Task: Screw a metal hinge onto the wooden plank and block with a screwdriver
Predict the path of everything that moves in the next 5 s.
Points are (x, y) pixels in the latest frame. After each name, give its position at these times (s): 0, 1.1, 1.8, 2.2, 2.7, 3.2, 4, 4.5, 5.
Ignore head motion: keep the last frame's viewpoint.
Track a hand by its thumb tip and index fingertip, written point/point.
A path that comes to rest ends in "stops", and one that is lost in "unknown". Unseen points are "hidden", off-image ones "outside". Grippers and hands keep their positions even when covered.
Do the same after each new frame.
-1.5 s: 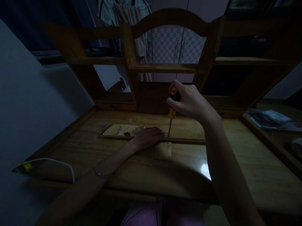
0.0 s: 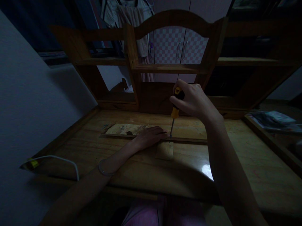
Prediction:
yellow and black screwdriver: (175, 111) (177, 98) (175, 108) (175, 108) (174, 110) stops
right hand: (173, 97)/(174, 94) (178, 86)/(178, 74) (172, 92)/(173, 87) (171, 93)/(173, 90) (170, 94)/(172, 91) (171, 96)/(172, 92) (170, 97)/(174, 94) stops

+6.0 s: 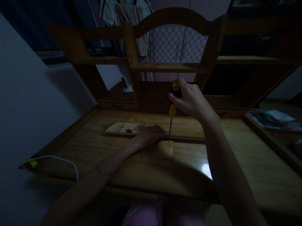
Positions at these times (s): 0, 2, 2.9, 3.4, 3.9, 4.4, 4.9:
yellow and black screwdriver: (173, 108) (185, 73) (185, 123) (181, 128) (180, 130) stops
left hand: (161, 136)/(168, 134) (160, 132)/(164, 127) (160, 132)/(163, 126) (161, 133)/(163, 126) (161, 133)/(164, 127) (161, 134)/(164, 127) (160, 134)/(152, 137)
right hand: (171, 95)/(170, 86) (206, 74)/(199, 75) (185, 129)/(188, 129) (177, 136)/(179, 126) (181, 133)/(180, 129) stops

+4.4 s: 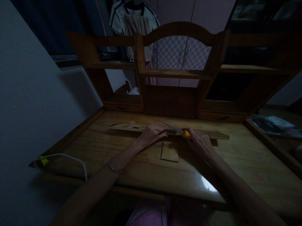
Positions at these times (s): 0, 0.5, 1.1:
left hand: (167, 136)/(169, 130) (167, 136)/(159, 138) (167, 164)/(168, 143)

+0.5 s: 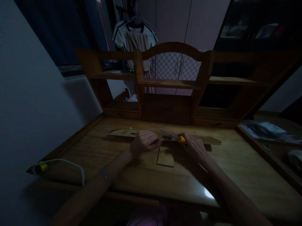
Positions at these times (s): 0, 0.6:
left hand: (163, 141)/(155, 143) (163, 168)/(165, 148)

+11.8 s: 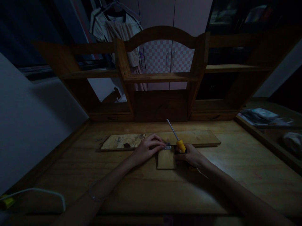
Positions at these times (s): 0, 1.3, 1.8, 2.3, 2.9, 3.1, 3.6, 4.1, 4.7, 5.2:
yellow and black screwdriver: (180, 144) (180, 144) (180, 144) (193, 110) (173, 111) (165, 119) (161, 125) (161, 125) (160, 125) (163, 124)
left hand: (163, 147)/(167, 146) (163, 159)/(157, 161) (165, 160)/(157, 161) (164, 160)/(159, 161) stops
right hand: (173, 157)/(180, 152) (174, 158)/(181, 152) (175, 158)/(182, 154) (202, 118)/(199, 111) (171, 113)/(174, 92) (165, 118)/(168, 103) (162, 122)/(162, 110) (161, 123)/(161, 109) (161, 123)/(160, 111) (163, 122)/(164, 110)

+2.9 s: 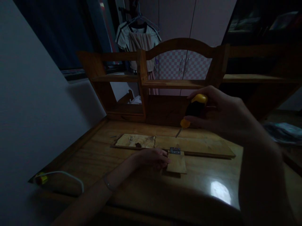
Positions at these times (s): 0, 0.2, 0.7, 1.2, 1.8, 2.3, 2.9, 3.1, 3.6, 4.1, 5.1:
yellow and black screwdriver: (190, 117) (181, 124) (177, 129) (177, 129) (176, 130) (178, 129) (175, 130) (176, 129) (179, 127) (176, 129) (176, 129)
right hand: (188, 120)/(193, 100) (181, 124)/(185, 110) (178, 127)/(179, 116) (177, 128)/(178, 115) (177, 128)/(177, 116) (179, 127)/(180, 116) (176, 128)/(176, 117) (177, 127)/(177, 116) (179, 126)/(180, 115) (177, 128)/(176, 116) (177, 128)/(177, 116)

